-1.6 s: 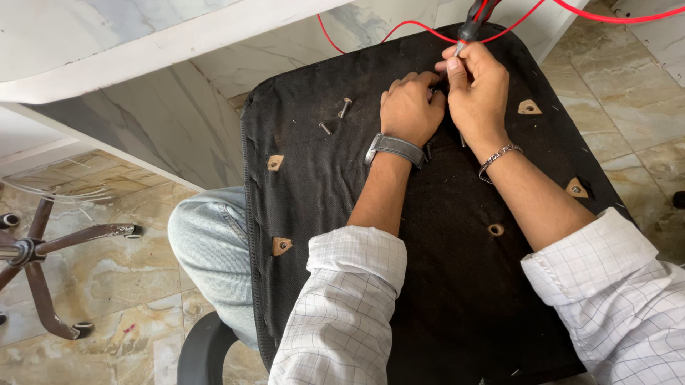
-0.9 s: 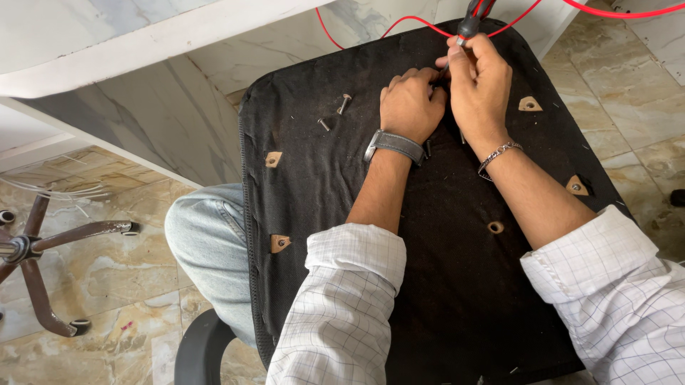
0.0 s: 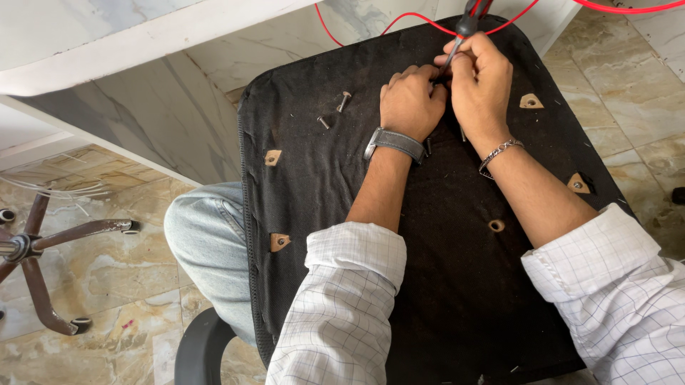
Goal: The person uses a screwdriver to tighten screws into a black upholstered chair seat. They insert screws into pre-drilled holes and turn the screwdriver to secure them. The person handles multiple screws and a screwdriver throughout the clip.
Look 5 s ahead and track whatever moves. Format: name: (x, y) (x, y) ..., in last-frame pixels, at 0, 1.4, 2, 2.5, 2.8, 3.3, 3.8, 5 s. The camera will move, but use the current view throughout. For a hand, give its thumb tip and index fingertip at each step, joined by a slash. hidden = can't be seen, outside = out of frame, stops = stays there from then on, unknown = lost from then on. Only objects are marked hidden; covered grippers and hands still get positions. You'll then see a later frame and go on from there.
red and black screwdriver: (468, 25) (444, 33) (459, 26) (463, 27) (463, 34) (457, 30) (442, 34) (456, 27)
right hand: (460, 52)/(448, 54) (431, 53)/(439, 56) (446, 53)/(442, 51) (444, 54)/(446, 58) (440, 53)/(450, 59) (439, 53)/(452, 60) (433, 58)/(445, 54) (444, 51)/(443, 53)

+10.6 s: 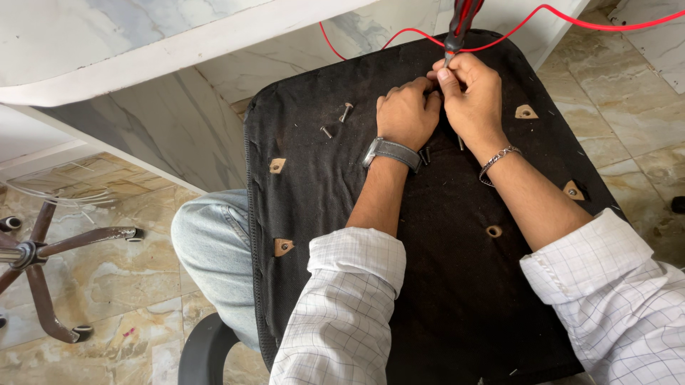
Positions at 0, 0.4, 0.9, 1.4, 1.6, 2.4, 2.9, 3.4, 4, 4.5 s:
red and black screwdriver: (454, 41) (446, 45) (459, 39) (452, 42) (442, 49) (462, 45) (454, 43) (449, 46) (458, 40) (445, 49)
right hand: (441, 69)/(437, 71) (435, 68)/(441, 75) (444, 63)/(441, 57) (441, 66)/(436, 69) (431, 72)/(440, 72) (440, 70)/(449, 75) (438, 71)/(449, 73) (434, 71)/(444, 71) (438, 72)/(446, 75) (431, 73)/(441, 78)

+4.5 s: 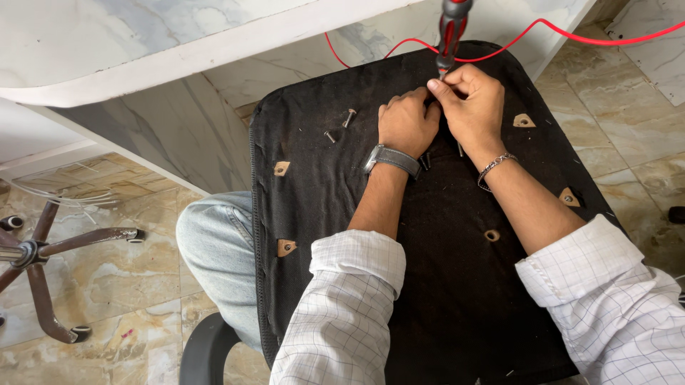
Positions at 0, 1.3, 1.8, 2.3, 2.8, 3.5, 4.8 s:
red and black screwdriver: (445, 59) (445, 56) (441, 58) (449, 54) (462, 51) (460, 50) (467, 49)
right hand: (432, 82)/(442, 86) (433, 81)/(444, 82) (432, 83)/(441, 87) (436, 80)/(445, 84) (441, 77)/(448, 77) (443, 77)/(452, 83) (445, 73)/(450, 75)

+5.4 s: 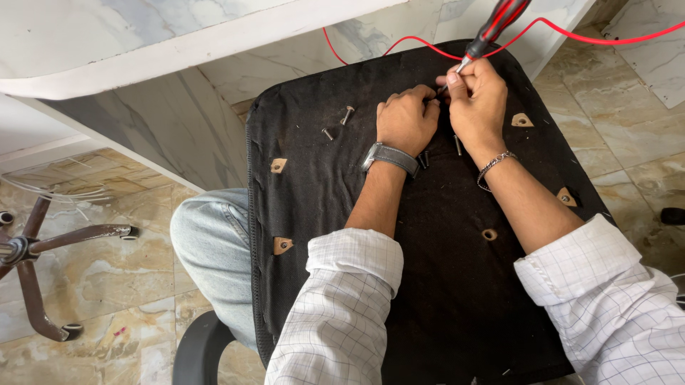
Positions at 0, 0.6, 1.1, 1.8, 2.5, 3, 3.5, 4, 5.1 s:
red and black screwdriver: (476, 47) (458, 49) (450, 51) (458, 46) (444, 54) (455, 47) (461, 46) (464, 46) (456, 46)
right hand: (451, 73)/(452, 75) (440, 74)/(447, 80) (436, 77)/(445, 80) (442, 76)/(445, 77) (433, 77)/(438, 82) (439, 75)/(441, 81) (444, 72)/(449, 78) (445, 71)/(453, 76) (445, 70)/(436, 68)

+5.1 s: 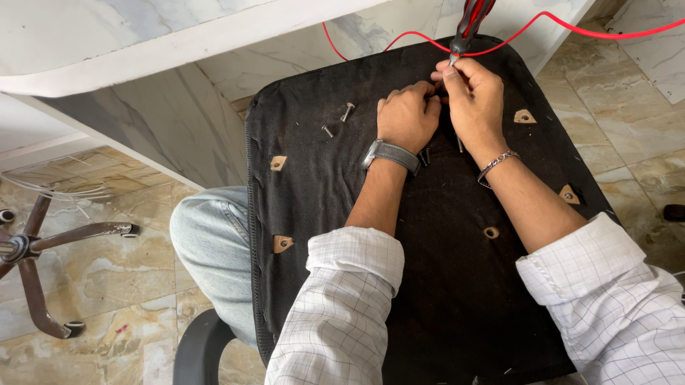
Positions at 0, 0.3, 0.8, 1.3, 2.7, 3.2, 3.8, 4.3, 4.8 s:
right hand: (447, 68)/(438, 65) (443, 71)/(450, 72) (438, 72)/(444, 74) (441, 70)/(439, 72) (438, 76)/(442, 78) (438, 75)/(444, 77) (442, 72)/(450, 79) (448, 67)/(459, 71) (446, 69)/(446, 71)

